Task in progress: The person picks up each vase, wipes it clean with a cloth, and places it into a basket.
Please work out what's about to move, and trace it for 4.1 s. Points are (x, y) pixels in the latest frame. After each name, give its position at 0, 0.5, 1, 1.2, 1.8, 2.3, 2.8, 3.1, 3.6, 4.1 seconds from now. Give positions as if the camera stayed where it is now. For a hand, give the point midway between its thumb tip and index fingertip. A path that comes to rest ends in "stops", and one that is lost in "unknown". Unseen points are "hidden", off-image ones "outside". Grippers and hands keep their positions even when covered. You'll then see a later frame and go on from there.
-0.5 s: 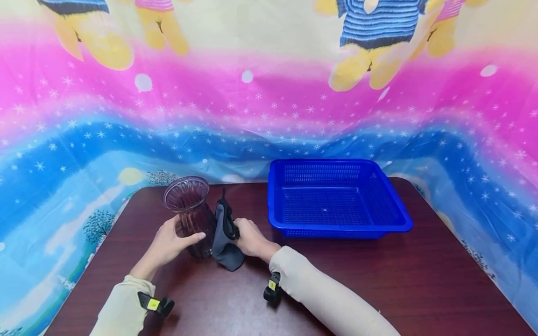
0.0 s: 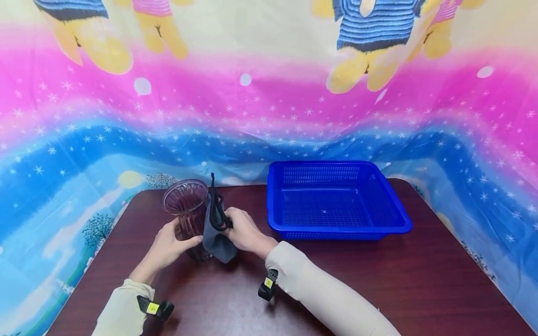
gray and pink cloth: (218, 228) (213, 219) (217, 224) (221, 230) (227, 235) (227, 236) (222, 230) (218, 224) (215, 218) (220, 226)
right hand: (221, 229) (216, 221) (224, 227) (227, 231) (233, 239) (233, 239) (228, 231) (221, 224) (218, 218) (225, 227)

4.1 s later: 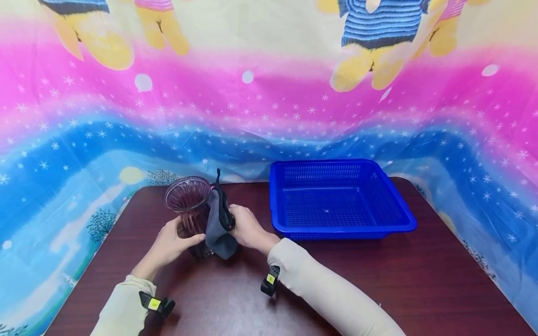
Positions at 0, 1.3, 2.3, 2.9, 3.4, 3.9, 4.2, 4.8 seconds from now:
gray and pink cloth: (220, 224) (228, 236) (226, 235) (216, 219) (216, 217) (220, 223) (222, 228) (226, 234)
right hand: (225, 226) (235, 241) (232, 237) (219, 221) (220, 220) (225, 226) (227, 231) (233, 238)

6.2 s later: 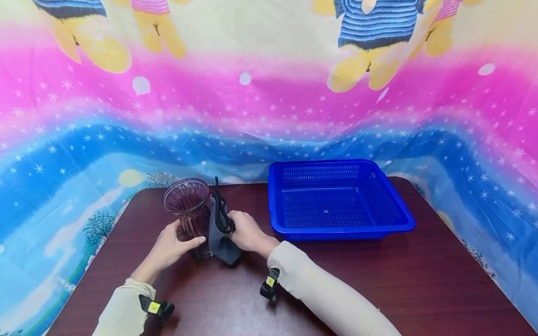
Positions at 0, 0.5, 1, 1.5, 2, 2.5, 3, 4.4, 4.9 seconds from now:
gray and pink cloth: (222, 231) (215, 221) (214, 218) (220, 227) (226, 233) (227, 234) (226, 234) (215, 220) (221, 229)
right hand: (226, 232) (219, 222) (219, 221) (227, 229) (234, 237) (233, 240) (232, 239) (221, 221) (228, 231)

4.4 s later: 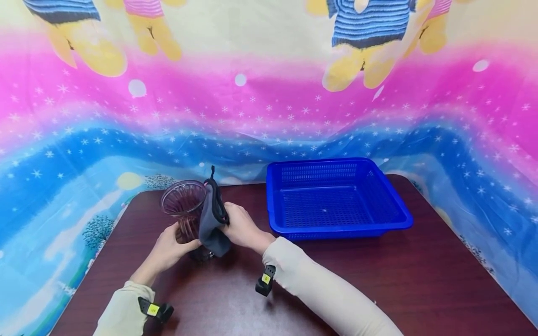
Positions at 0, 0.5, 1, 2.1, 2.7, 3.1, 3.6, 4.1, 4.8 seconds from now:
gray and pink cloth: (214, 221) (219, 230) (224, 235) (227, 236) (228, 238) (232, 242) (235, 250) (245, 262) (259, 270)
right hand: (219, 222) (226, 231) (231, 237) (233, 236) (235, 237) (238, 241) (241, 249) (250, 258) (269, 267)

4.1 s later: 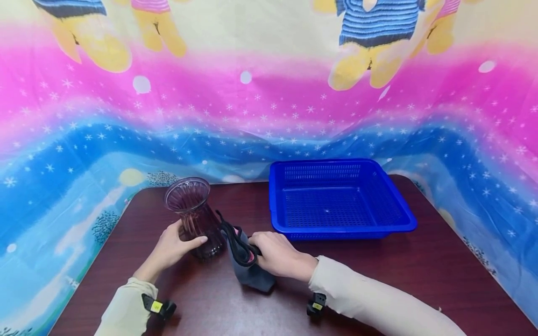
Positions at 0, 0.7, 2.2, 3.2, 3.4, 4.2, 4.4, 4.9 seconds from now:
gray and pink cloth: (247, 260) (261, 269) (291, 270) (314, 263) (319, 262) (318, 274) stops
right hand: (253, 257) (272, 267) (306, 267) (327, 260) (330, 259) (327, 269) stops

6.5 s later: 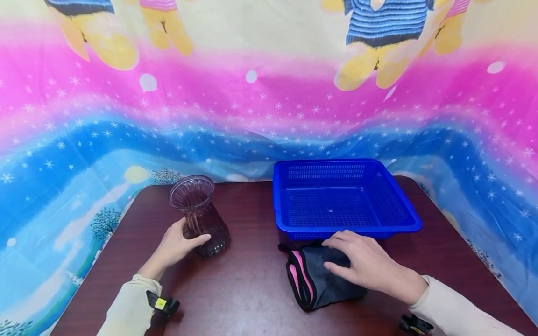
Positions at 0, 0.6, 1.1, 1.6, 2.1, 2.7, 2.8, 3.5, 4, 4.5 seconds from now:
purple ribbed glass vase: (201, 217) (201, 217) (201, 217) (199, 218) (199, 218) (200, 217) (200, 216) (198, 207) (205, 204) (211, 198)
left hand: (205, 226) (206, 227) (206, 227) (206, 227) (205, 225) (206, 226) (205, 225) (206, 217) (210, 212) (216, 209)
right hand: (326, 257) (336, 231) stops

